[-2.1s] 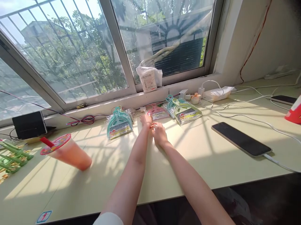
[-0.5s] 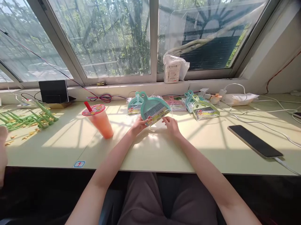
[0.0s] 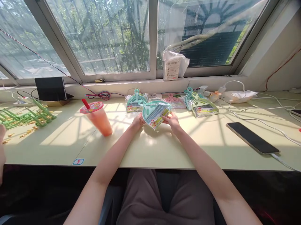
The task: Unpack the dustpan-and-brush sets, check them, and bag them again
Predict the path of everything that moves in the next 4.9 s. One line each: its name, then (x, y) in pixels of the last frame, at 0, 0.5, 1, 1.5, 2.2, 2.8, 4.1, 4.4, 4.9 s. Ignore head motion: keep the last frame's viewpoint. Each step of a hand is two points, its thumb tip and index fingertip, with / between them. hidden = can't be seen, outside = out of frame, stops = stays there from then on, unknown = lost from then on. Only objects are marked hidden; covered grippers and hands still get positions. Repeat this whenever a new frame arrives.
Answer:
teal dustpan: (155, 111) (157, 112) (160, 111) (160, 108) (155, 119) (152, 121) (150, 129) stops
teal hand brush: (155, 112) (158, 112) (162, 111) (161, 108) (155, 122) (165, 113) (179, 131) (177, 130) (176, 125)
colorful paper label: (160, 119) (164, 118) (167, 117) (166, 115) (195, 124) stops
clear plastic bag: (153, 113) (137, 109) (130, 117) (119, 120) stops
left hand: (143, 110)/(147, 112) (128, 106)/(129, 106) (126, 110)/(125, 110) (145, 110)/(146, 108) (147, 112)/(152, 115) (143, 111)/(146, 118) (140, 114)/(140, 117) (142, 116)/(141, 117) (143, 119)/(144, 120)
right hand: (161, 116)/(165, 113) (165, 115)/(168, 112) (168, 113)/(171, 112) (167, 112)/(170, 111) (169, 112)/(169, 111) (161, 104)/(163, 108) (176, 123)/(177, 122) (174, 122)/(176, 122) (170, 116)/(173, 117)

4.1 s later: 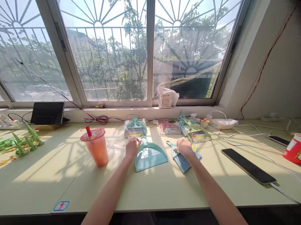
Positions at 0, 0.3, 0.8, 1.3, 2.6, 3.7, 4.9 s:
teal dustpan: (150, 157) (150, 157) (152, 157) (157, 161) (157, 149) (149, 139) (153, 134)
teal hand brush: (179, 159) (177, 158) (176, 153) (157, 161) (157, 150) (149, 140) (154, 134)
colorful paper label: (194, 149) (194, 149) (194, 149) (194, 149) (194, 149) (184, 127) (157, 137)
left hand: (140, 141)/(139, 143) (142, 143)/(141, 144) (143, 145)/(143, 147) (150, 146)/(148, 151) (152, 143)/(153, 145) (145, 139)/(143, 139) (139, 134)/(141, 133)
right hand: (175, 151)/(177, 149) (173, 149)/(176, 149) (169, 143)/(173, 144) (153, 149)/(156, 146) (154, 133)/(154, 133) (175, 136)/(170, 125) (156, 141)/(158, 139)

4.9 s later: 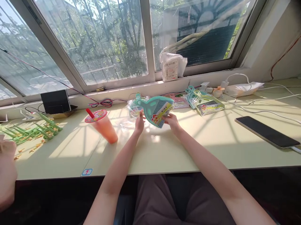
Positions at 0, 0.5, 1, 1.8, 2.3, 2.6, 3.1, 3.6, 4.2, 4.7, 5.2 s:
teal dustpan: (156, 109) (155, 116) (156, 118) (157, 113) (159, 111) (151, 114) (154, 109) (160, 105) (155, 108) (160, 105) (160, 104)
teal hand brush: (158, 109) (156, 116) (157, 118) (157, 114) (160, 111) (152, 114) (156, 109) (160, 106) (157, 108) (161, 106) (161, 106)
colorful paper label: (161, 113) (160, 117) (160, 120) (160, 115) (163, 113) (156, 116) (160, 113) (163, 110) stops
clear plastic bag: (127, 125) (124, 124) (127, 123) (130, 106) (140, 105) (139, 104) (145, 101) (159, 104) (156, 108) (162, 106) (163, 106)
left hand: (142, 111)/(145, 110) (142, 120)/(141, 120) (135, 121)/(137, 122) (131, 113)/(132, 111) (137, 113)/(139, 112) (137, 112)/(140, 111) (134, 108)/(131, 107) (145, 109)/(150, 106) (151, 113)/(153, 112) (162, 118)/(146, 108) (155, 114)/(141, 109)
right hand: (160, 117)/(162, 115) (159, 121)/(160, 119) (161, 123)/(161, 120) (160, 119)/(161, 116) (162, 116)/(163, 114) (156, 119)/(157, 117) (156, 116)/(159, 115) (160, 114)/(163, 113) (158, 115)/(161, 113) (160, 114)/(164, 113) (160, 114)/(163, 112)

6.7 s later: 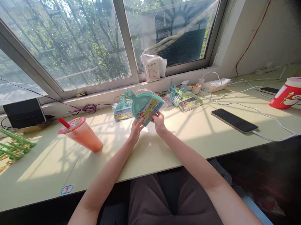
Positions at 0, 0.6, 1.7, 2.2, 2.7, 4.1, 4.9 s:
teal dustpan: (146, 106) (142, 107) (136, 113) (143, 116) (145, 115) (161, 100) (161, 100)
teal hand brush: (147, 108) (143, 108) (137, 113) (144, 116) (146, 116) (161, 100) (161, 100)
colorful paper label: (149, 111) (145, 111) (138, 116) (146, 120) (147, 120) (161, 103) (161, 103)
clear plastic bag: (147, 108) (144, 108) (137, 114) (144, 117) (146, 117) (161, 101) (161, 101)
left hand: (143, 118)/(142, 115) (148, 119)/(146, 116) (133, 122)/(133, 118) (142, 126)/(142, 123) (139, 117)/(143, 120) (155, 104)/(150, 102) unknown
right hand: (149, 113)/(151, 111) (148, 112)/(150, 111) (157, 115)/(152, 108) (152, 111)/(152, 112) (155, 112)/(158, 107) (159, 114)/(154, 111) (157, 115)/(152, 114)

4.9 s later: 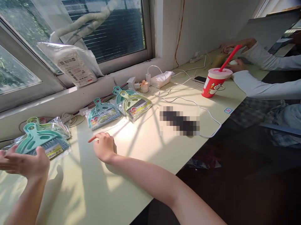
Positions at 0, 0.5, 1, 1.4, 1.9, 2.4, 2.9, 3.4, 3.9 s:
teal dustpan: (41, 142) (50, 151) (56, 146) (62, 141) (58, 144) (47, 148) (49, 147) (54, 147) (69, 137)
teal hand brush: (43, 144) (51, 152) (59, 147) (66, 141) (61, 143) (51, 148) (55, 147) (59, 148) (74, 138)
colorful paper label: (53, 151) (53, 161) (66, 155) (78, 150) (81, 150) (102, 144) (112, 142) (113, 139) hidden
clear plastic bag: (44, 144) (51, 155) (58, 151) (65, 147) (59, 148) (47, 152) (47, 154) (48, 158) (50, 158)
right hand: (98, 141)/(88, 143) (96, 144)/(87, 147) (73, 164)/(70, 166) (84, 147)/(84, 144) (92, 143)/(86, 140) (106, 132)/(102, 133) (109, 138)/(110, 135) (108, 143)/(105, 139) (86, 136)/(87, 140)

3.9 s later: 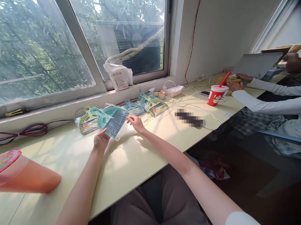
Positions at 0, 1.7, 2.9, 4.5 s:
teal dustpan: (111, 120) (114, 126) (111, 142) (126, 149)
teal hand brush: (114, 121) (116, 128) (137, 125) (130, 142)
clear plastic bag: (113, 123) (69, 145) stops
left hand: (107, 129)/(106, 124) (108, 126)/(109, 122) (105, 131)/(104, 138) (126, 132)/(126, 135)
right hand: (128, 118)/(127, 121) (132, 123)/(131, 120) (131, 118)/(137, 120) (129, 128)/(129, 129)

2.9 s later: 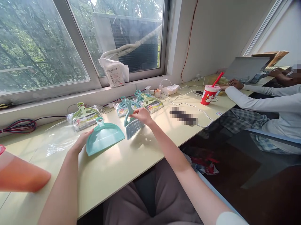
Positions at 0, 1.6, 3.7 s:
teal dustpan: (104, 138) (122, 145) (117, 123)
teal hand brush: (132, 122) (126, 138) (119, 125)
left hand: (98, 128)/(97, 135) (121, 128)/(120, 132) (113, 122)/(112, 122)
right hand: (126, 115)/(132, 117) (124, 125)/(124, 125) (123, 123)/(124, 124)

